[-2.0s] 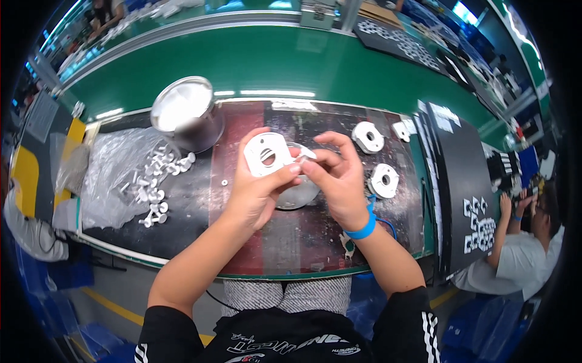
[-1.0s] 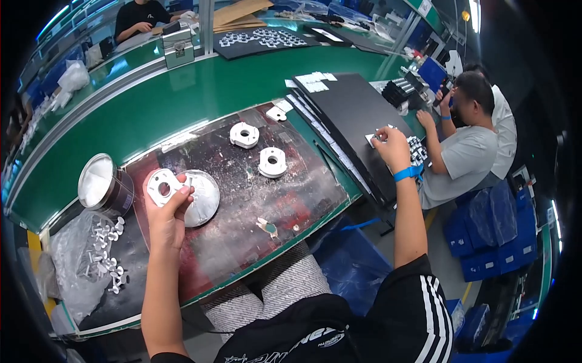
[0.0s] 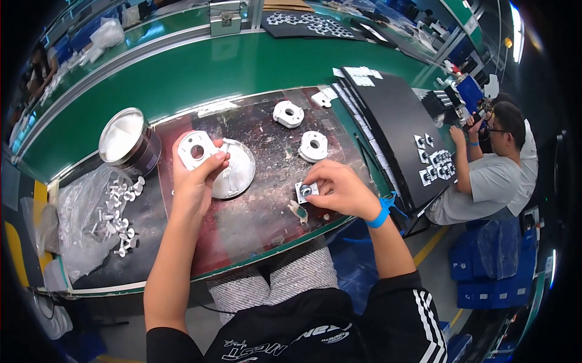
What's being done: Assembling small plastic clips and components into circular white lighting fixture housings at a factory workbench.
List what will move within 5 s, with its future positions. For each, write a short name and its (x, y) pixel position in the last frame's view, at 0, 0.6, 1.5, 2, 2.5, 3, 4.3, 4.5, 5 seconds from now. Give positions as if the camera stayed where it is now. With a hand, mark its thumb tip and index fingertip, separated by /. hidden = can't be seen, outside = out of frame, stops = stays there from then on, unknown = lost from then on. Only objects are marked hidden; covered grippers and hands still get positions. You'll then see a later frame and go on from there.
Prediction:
white round plastic housing: (196, 151) (189, 151) (188, 152) (195, 157) (196, 157) (188, 152) (204, 145) (208, 150) (208, 158)
white plastic plunger pin: (229, 142) (229, 142) (229, 142) (229, 142) (229, 142) (229, 142) (245, 168) (262, 148) (250, 161)
square metal plate with black lens ring: (306, 191) (292, 189) (277, 190) (195, 161) (189, 162) (193, 153) (206, 153) (214, 156) (218, 167)
left hand: (222, 155)/(196, 134) (221, 153)/(194, 133) (224, 154)/(196, 133) (239, 165)/(210, 134) (238, 167)/(212, 134) (234, 158)/(204, 129) (238, 177)/(216, 136) (245, 173)/(225, 138) (245, 173)/(227, 144)
right hand: (313, 197)/(310, 184) (307, 198)/(291, 176) (293, 201)/(280, 174) (239, 165)/(223, 145) (237, 162)/(216, 154) (271, 136)/(268, 121) (257, 167)/(259, 153) (277, 154)/(281, 138) (267, 166)/(276, 144)

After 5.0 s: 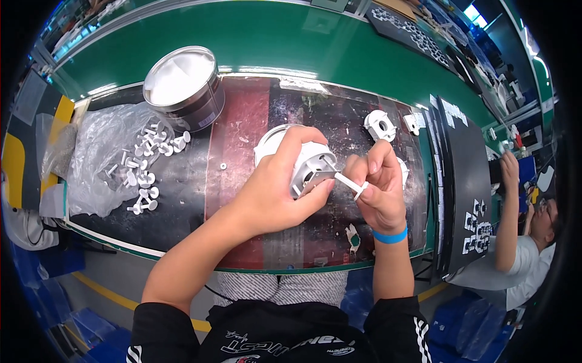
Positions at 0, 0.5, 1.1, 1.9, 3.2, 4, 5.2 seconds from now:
white round plastic housing: (313, 168) (313, 168) (320, 178) (305, 102) (240, 41) stops
white plastic plunger pin: (353, 185) (354, 182) (340, 182) hidden hidden hidden hidden
square metal plate with black lens ring: (317, 181) (318, 182) (322, 193) (307, 106) hidden hidden hidden
white round plastic housing: (380, 126) (380, 126) (380, 126) (380, 126) (371, 102) (244, 115) (303, 140)
left hand: (328, 185)/(321, 142) (330, 186)/(321, 141) (328, 197)/(327, 151) (310, 102)/(307, 90) (381, 123)/(368, 89) (239, 91)/(251, 88) (323, 171)/(294, 90)
right hand: (362, 193)/(376, 168) (361, 189)/(380, 169) (345, 185)/(369, 170) (387, 142)/(378, 140) (363, 177)/(358, 171) (398, 204)/(397, 201) (358, 190)/(369, 168)

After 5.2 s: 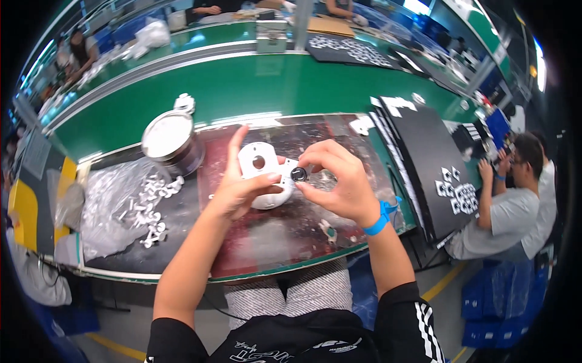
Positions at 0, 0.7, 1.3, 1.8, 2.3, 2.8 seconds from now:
white round plastic housing: (259, 162) (245, 158) (255, 164) (258, 167) stops
square metal plate with black lens ring: (296, 173) (278, 165) (292, 161) (271, 168) stops
left hand: (276, 177)/(246, 129) (261, 169)/(244, 141) (247, 150)/(261, 146) (251, 155)/(268, 149) (254, 160)/(268, 155) (252, 156)/(269, 154)
right hand: (306, 184)/(306, 165) (277, 181)/(277, 145) (291, 177)/(303, 143) (278, 184)/(271, 165) stops

